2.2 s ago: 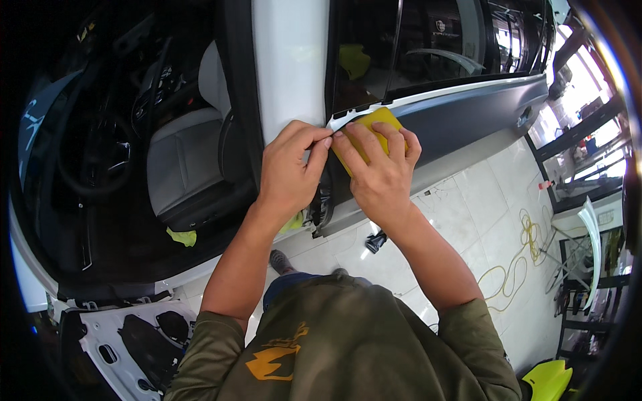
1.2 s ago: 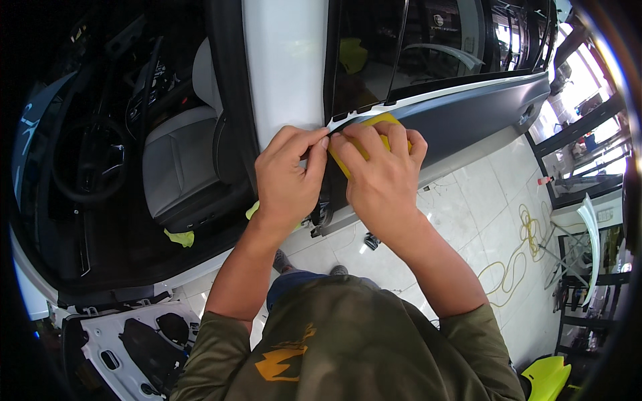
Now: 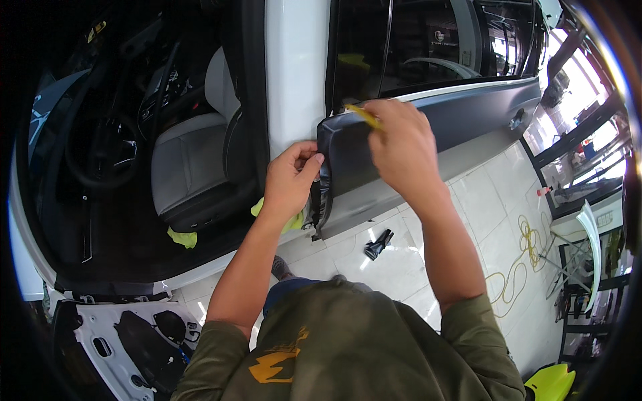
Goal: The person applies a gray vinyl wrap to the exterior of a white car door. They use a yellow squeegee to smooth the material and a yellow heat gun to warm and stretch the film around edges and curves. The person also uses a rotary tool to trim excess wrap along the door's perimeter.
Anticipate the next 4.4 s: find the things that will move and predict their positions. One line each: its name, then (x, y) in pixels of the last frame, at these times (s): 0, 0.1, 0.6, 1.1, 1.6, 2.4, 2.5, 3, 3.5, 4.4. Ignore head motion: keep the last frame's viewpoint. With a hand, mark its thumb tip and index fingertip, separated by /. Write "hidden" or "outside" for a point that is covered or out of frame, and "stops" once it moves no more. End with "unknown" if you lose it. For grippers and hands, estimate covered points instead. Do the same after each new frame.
yellow squeegee: (365, 116) (396, 130) (379, 129) (313, 266) (505, 385) (348, 353) stops
left hand: (321, 156)/(320, 148) (318, 158)/(317, 151) (299, 185)/(299, 167) (318, 276)/(328, 262) (515, 390)/(515, 391) (449, 376)/(450, 379) (446, 382)/(446, 384) outside outside outside
right hand: (380, 132)/(371, 116) (393, 146)/(386, 125) (384, 145)/(384, 129) (322, 277)/(321, 269) (413, 354)/(414, 355) (330, 372)/(325, 371) (352, 380)/(347, 379) outside outside outside

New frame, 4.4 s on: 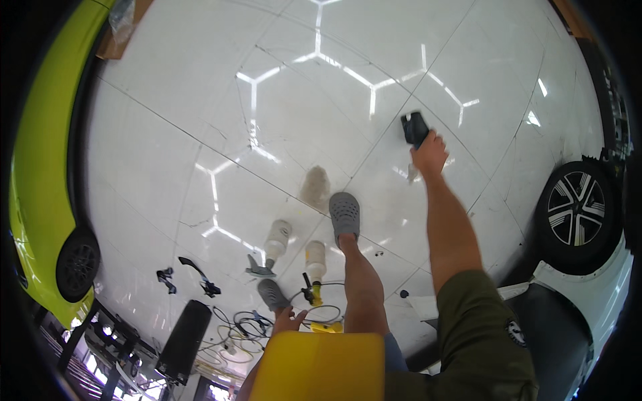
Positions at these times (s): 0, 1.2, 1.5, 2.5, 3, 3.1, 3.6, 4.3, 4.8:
black and teal cordless blower: (416, 131) outside outside outside outside stops
left hand: (304, 314)/(287, 308) outside outside outside stops
right hand: (411, 150)/(431, 133) outside outside outside outside outside outside outside outside

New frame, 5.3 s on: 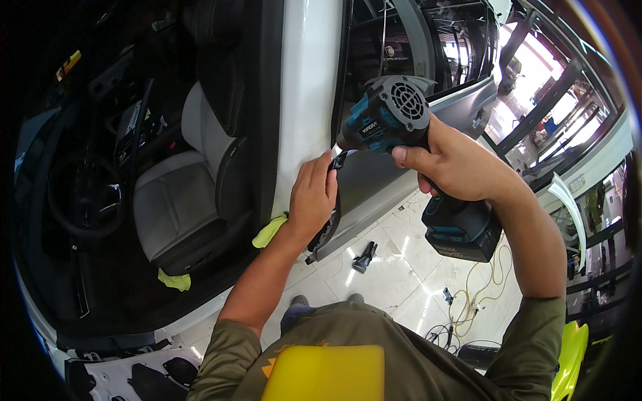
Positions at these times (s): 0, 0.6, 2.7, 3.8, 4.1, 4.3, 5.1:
yellow corded heat gun: hidden (377, 322) (343, 357) (486, 250) (483, 218) (479, 210) (472, 266)
black and teal cordless blower: (413, 145) (421, 149) (386, 304) stops
left hand: (333, 173)/(328, 152) (336, 169)/(335, 158) (224, 77)/(228, 71) (322, 157)/(323, 146) (316, 154)/(317, 143) (324, 156)/(326, 142) (293, 198)/(301, 192)
right hand: (395, 153)/(401, 137) (408, 153)/(414, 145) (360, 360)/(363, 358) (511, 314)/(481, 290) (519, 283)/(486, 259) (522, 269)/(490, 247) (453, 363)/(445, 308)

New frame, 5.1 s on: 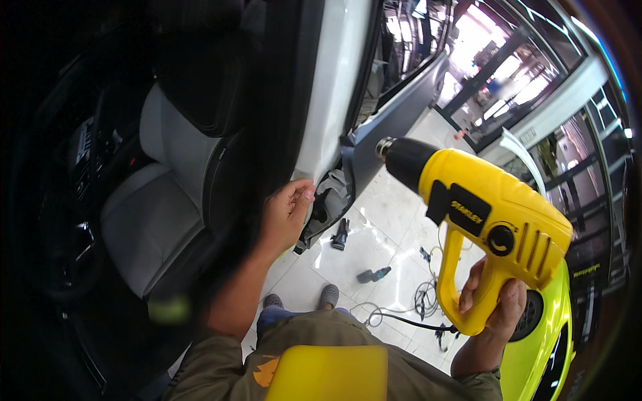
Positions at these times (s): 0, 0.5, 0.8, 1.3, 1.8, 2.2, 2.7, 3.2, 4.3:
yellow squeegee: (328, 374) (328, 374) (328, 374) (328, 374) (328, 374) (328, 374) (328, 374) (425, 161) (371, 153)
yellow corded heat gun: (487, 221) (488, 220) (489, 230) (374, 299) (306, 342) (313, 327) hidden hidden hidden
left hand: (309, 192)/(311, 184) (318, 206)/(320, 196) (317, 196)/(322, 187) (307, 209)/(312, 200) (260, 225)/(264, 214) (305, 197)/(295, 181) (332, 164)/(318, 159) (340, 157)/(327, 141) (340, 144)/(334, 148)
right hand: (513, 284)/(485, 253) (511, 283)/(480, 263) (515, 293)/(480, 273) (375, 314)/(371, 308) (297, 345)/(296, 346) (301, 337)/(300, 336) (475, 243)/(463, 219) (432, 162)/(428, 140) (387, 157)/(373, 146)

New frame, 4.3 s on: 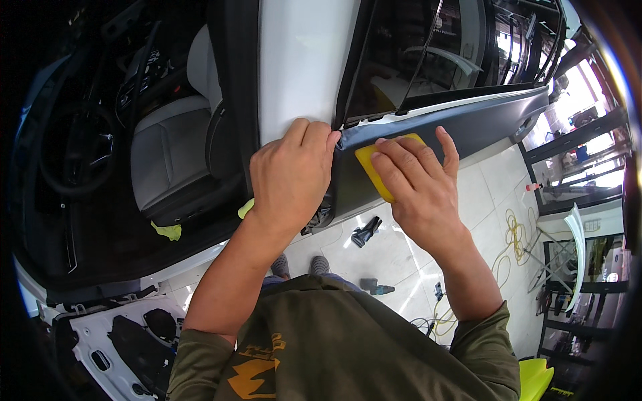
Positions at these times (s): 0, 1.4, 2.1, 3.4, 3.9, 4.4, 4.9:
yellow squeegee: (391, 164) (398, 161) (383, 154) (395, 189) (393, 184) (400, 196) (396, 177)
left hand: (333, 137)/(321, 140) (333, 138)/(324, 141) (335, 136)/(324, 139) (314, 157)/(317, 142) (331, 174)/(333, 148) (332, 175)/(338, 154) (330, 178)/(338, 155)
right hand: (400, 179)/(378, 157) (389, 172)/(376, 145) (383, 170)/(369, 143) (368, 168)/(388, 159) (357, 169)/(377, 164) (361, 166)/(381, 162) (352, 157)/(375, 153)

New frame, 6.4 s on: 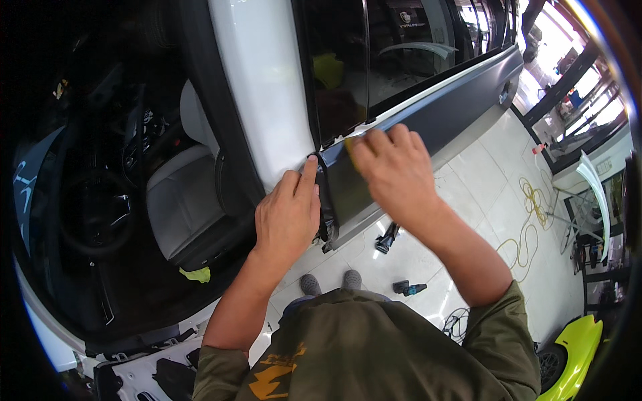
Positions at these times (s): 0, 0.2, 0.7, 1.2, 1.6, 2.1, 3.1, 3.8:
yellow squeegee: (353, 146) (402, 136) (417, 119) (380, 139) (447, 103) (451, 103) (414, 172) (325, 257)
left hand: (312, 189)/(311, 160) (307, 195)/(304, 172) (305, 193)/(298, 172) (304, 184)/(293, 160) (292, 178)/(289, 164) (298, 180)/(295, 169) (308, 169)/(298, 154) (298, 181)/(314, 165)
right hand: (374, 159)/(369, 144) (408, 150)/(396, 133) (430, 129)/(414, 112) (377, 154)/(368, 138) (450, 113)/(439, 98) (458, 108)/(447, 94) (412, 160)/(417, 145) (332, 264)/(321, 245)

